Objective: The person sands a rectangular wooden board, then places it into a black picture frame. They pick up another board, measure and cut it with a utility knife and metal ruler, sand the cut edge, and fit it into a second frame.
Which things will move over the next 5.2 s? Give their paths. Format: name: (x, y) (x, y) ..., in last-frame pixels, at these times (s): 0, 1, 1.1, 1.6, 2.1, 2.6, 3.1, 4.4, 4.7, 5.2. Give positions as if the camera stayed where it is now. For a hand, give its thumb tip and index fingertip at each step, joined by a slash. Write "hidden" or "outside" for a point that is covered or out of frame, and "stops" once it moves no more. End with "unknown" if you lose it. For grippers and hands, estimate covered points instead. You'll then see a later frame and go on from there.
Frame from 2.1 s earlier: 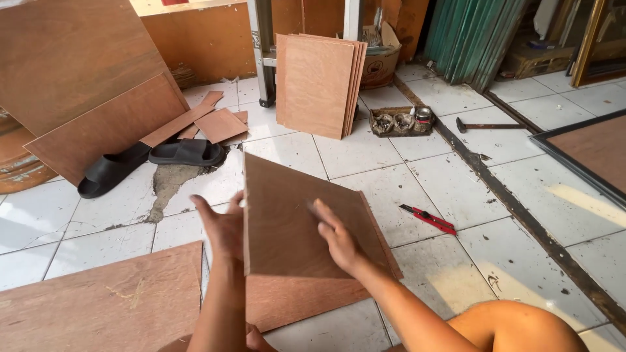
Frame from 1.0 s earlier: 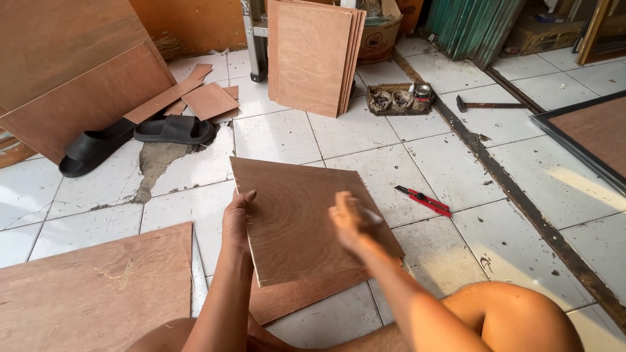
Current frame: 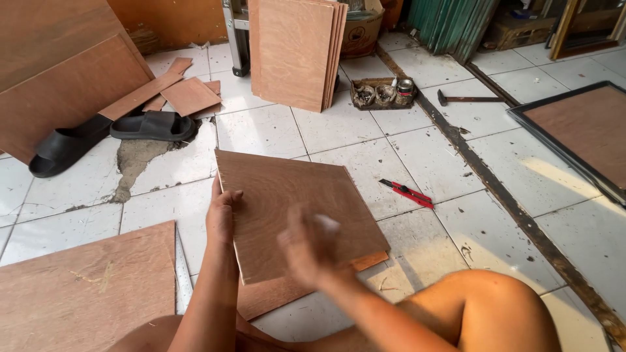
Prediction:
rectangular plywood board: (291, 213) (302, 210) (294, 208) (296, 196) (307, 198) (305, 199) (308, 206) (299, 214) (306, 213) (265, 134)
piece of sandpaper: (324, 226) (289, 165) (334, 174) hidden hidden hidden (266, 189) (256, 203) (273, 211) (297, 221)
left hand: (239, 197)/(221, 168) (235, 179)/(226, 169) (237, 179)/(230, 166) (243, 181)/(233, 159) (248, 187)/(240, 158) (251, 187)/(241, 157) (209, 182)/(234, 166) (196, 190)/(232, 165) (267, 201)/(249, 162) (227, 195)/(204, 199)
right hand: (285, 232)/(293, 209) (266, 173)/(267, 153) (301, 164)/(307, 153) (318, 139)/(320, 146) (347, 143)/(348, 139) (354, 137)/(360, 138) (240, 212)/(235, 175) (221, 205)/(219, 173) (268, 144)/(276, 122) (366, 94)/(359, 99)

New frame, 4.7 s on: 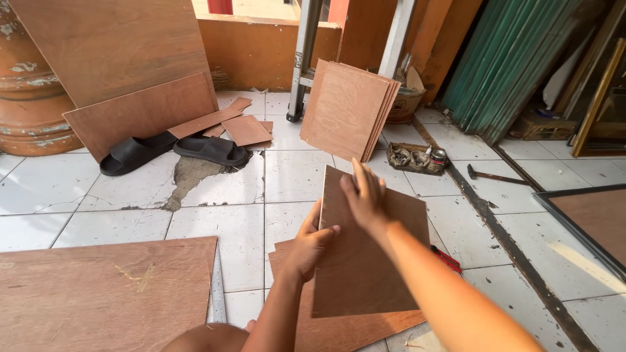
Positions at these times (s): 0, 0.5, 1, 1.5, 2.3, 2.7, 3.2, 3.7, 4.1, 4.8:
rectangular plywood board: (370, 246) (342, 174) (310, 243) (320, 215) (315, 211) (325, 210) (329, 213) (333, 217) (338, 211) (360, 209)
piece of sandpaper: (338, 240) (352, 255) (363, 268) (354, 303) (351, 294) (347, 275) (370, 265) (360, 269) (390, 276) (398, 309)
left hand: (338, 230)/(325, 194) (307, 218)/(283, 218) (343, 250)/(346, 257) (322, 217)/(306, 218) (332, 241)/(318, 236) (337, 236)/(316, 237) (332, 238)/(315, 242) (336, 243)/(318, 244) (331, 237)/(316, 237) (329, 240)/(309, 231)
right hand: (341, 182)/(349, 165) (430, 156)/(421, 158) (381, 247)/(374, 251) (370, 284)/(367, 274) (359, 311)/(360, 304) (351, 272)/(344, 237) (375, 275)/(365, 249) (368, 277)/(361, 250) (393, 297)/(401, 264) (419, 235)/(406, 237)

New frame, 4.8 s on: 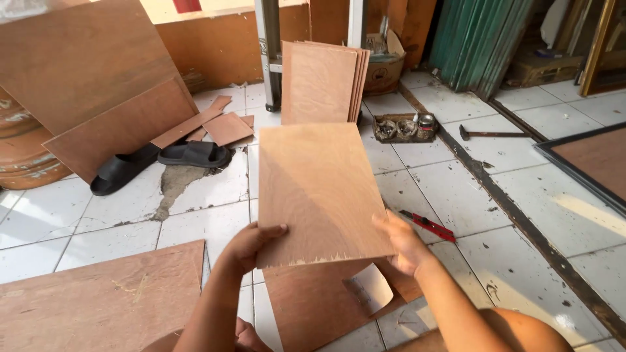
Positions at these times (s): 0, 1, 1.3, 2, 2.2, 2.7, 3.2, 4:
rectangular plywood board: (318, 193) (319, 196) (300, 206) (319, 213) (309, 186) (304, 183) (318, 186) (354, 210)
left hand: (285, 230)/(272, 223) (228, 202)/(212, 207) (315, 223)/(304, 193) (255, 205)/(265, 226) (247, 197)/(252, 216) (249, 205)/(268, 201) (274, 215)/(264, 202) (278, 215)/(294, 238)
right hand: (381, 211)/(371, 215) (387, 221)/(379, 209) (374, 224)/(365, 218) (365, 142)/(361, 140) (394, 149)/(385, 164) (259, 222)/(259, 185) (375, 186)/(369, 183) (308, 218)/(309, 186)

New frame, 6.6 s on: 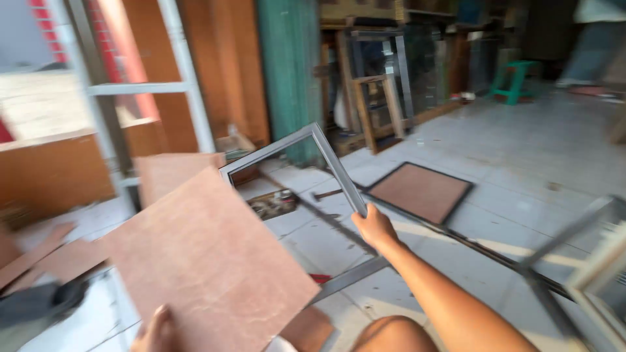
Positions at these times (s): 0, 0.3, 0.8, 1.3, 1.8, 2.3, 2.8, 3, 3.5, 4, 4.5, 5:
rectangular plywood board: (210, 269) (183, 282) (184, 301) (189, 293) (192, 292) (193, 293) (182, 289) (182, 288) (183, 285) (198, 295) (187, 311) (193, 312)
black picture frame: (298, 215) (214, 274) (184, 301) (189, 295) (192, 294) (194, 295) (182, 290) (182, 290) (183, 287) (198, 295) (187, 311) (193, 312)
left hand: (163, 312)/(164, 323) (126, 310)/(125, 325) (126, 317)/(124, 330) (134, 320)/(119, 317) (134, 324)/(122, 340) (139, 325)/(130, 344) (127, 324)/(113, 347) (128, 323)/(113, 346) (132, 320)/(122, 340) (131, 320)/(131, 323) (86, 310)/(101, 315) (69, 308)/(84, 310)
right hand: (356, 216)/(364, 219) (271, 253)/(272, 275) (249, 282)/(253, 299) (249, 281)/(254, 298) (244, 287)/(252, 299) (247, 290)/(251, 293) (248, 293)/(250, 294) (252, 297)/(253, 295) (250, 276)/(250, 281) (247, 276)/(252, 283) (239, 286)/(244, 292) (247, 286)/(260, 296)

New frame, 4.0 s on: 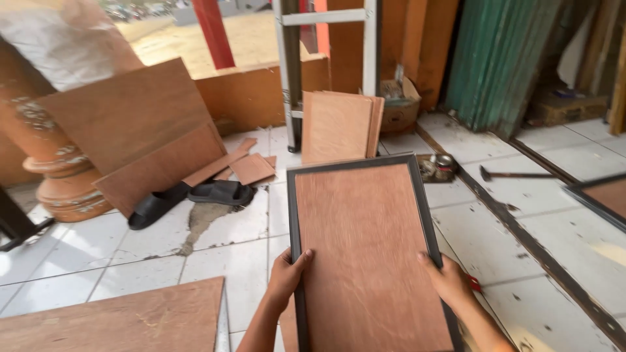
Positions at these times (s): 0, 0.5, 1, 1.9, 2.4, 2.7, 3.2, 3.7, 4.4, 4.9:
rectangular plywood board: (367, 254) (354, 266) (360, 270) (348, 234) (341, 226) (345, 224) (343, 221) (356, 225) (356, 224) (361, 232)
black picture frame: (367, 254) (354, 266) (360, 270) (348, 235) (341, 228) (345, 226) (343, 222) (356, 225) (355, 225) (361, 233)
left hand: (310, 252)/(308, 253) (281, 229)/(289, 236) (272, 222)/(280, 226) (298, 241)/(291, 255) (295, 238)/(288, 253) (298, 236)/(291, 252) (294, 237)/(292, 252) (297, 238)/(301, 257) (287, 238)/(300, 259) (295, 238)/(304, 259)
right hand: (421, 257)/(422, 266) (410, 264)/(410, 270) (418, 267)/(427, 284) (416, 276)/(415, 275) (418, 284)/(417, 279) (429, 253)/(417, 263) (431, 244)/(416, 257) (436, 247)/(419, 258) (434, 252)/(424, 257) (426, 257)/(419, 257)

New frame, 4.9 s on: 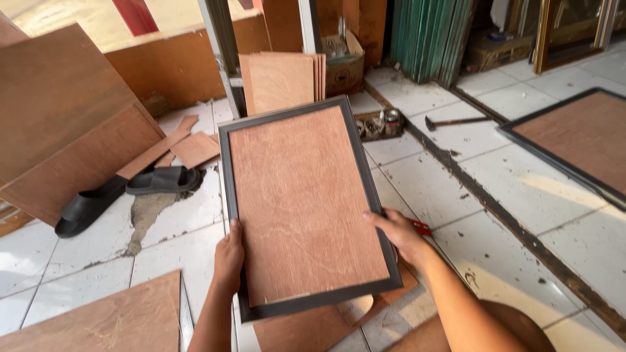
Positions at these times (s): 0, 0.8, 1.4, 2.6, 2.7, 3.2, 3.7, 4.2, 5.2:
rectangular plywood board: (303, 202) (319, 213) (328, 217) (296, 200) (296, 201) (294, 197) (289, 192) (275, 195) (338, 199)
black picture frame: (303, 203) (319, 213) (328, 217) (296, 202) (296, 203) (294, 199) (289, 194) (275, 197) (164, 245)
left hand: (233, 222)/(249, 241) (254, 230)/(258, 246) (260, 239)/(256, 246) (243, 224)/(240, 236) (243, 226)/(240, 237) (229, 224)/(239, 235) (223, 224)/(240, 234) (218, 221)/(237, 231) (148, 302)/(182, 293)
right hand: (367, 217)/(363, 218) (380, 202)/(374, 202) (406, 178)/(400, 174) (363, 226)/(358, 216) (365, 228)/(360, 217) (372, 207)/(365, 207) (367, 209)/(373, 206) (356, 224)/(361, 218) (403, 220)/(402, 213)

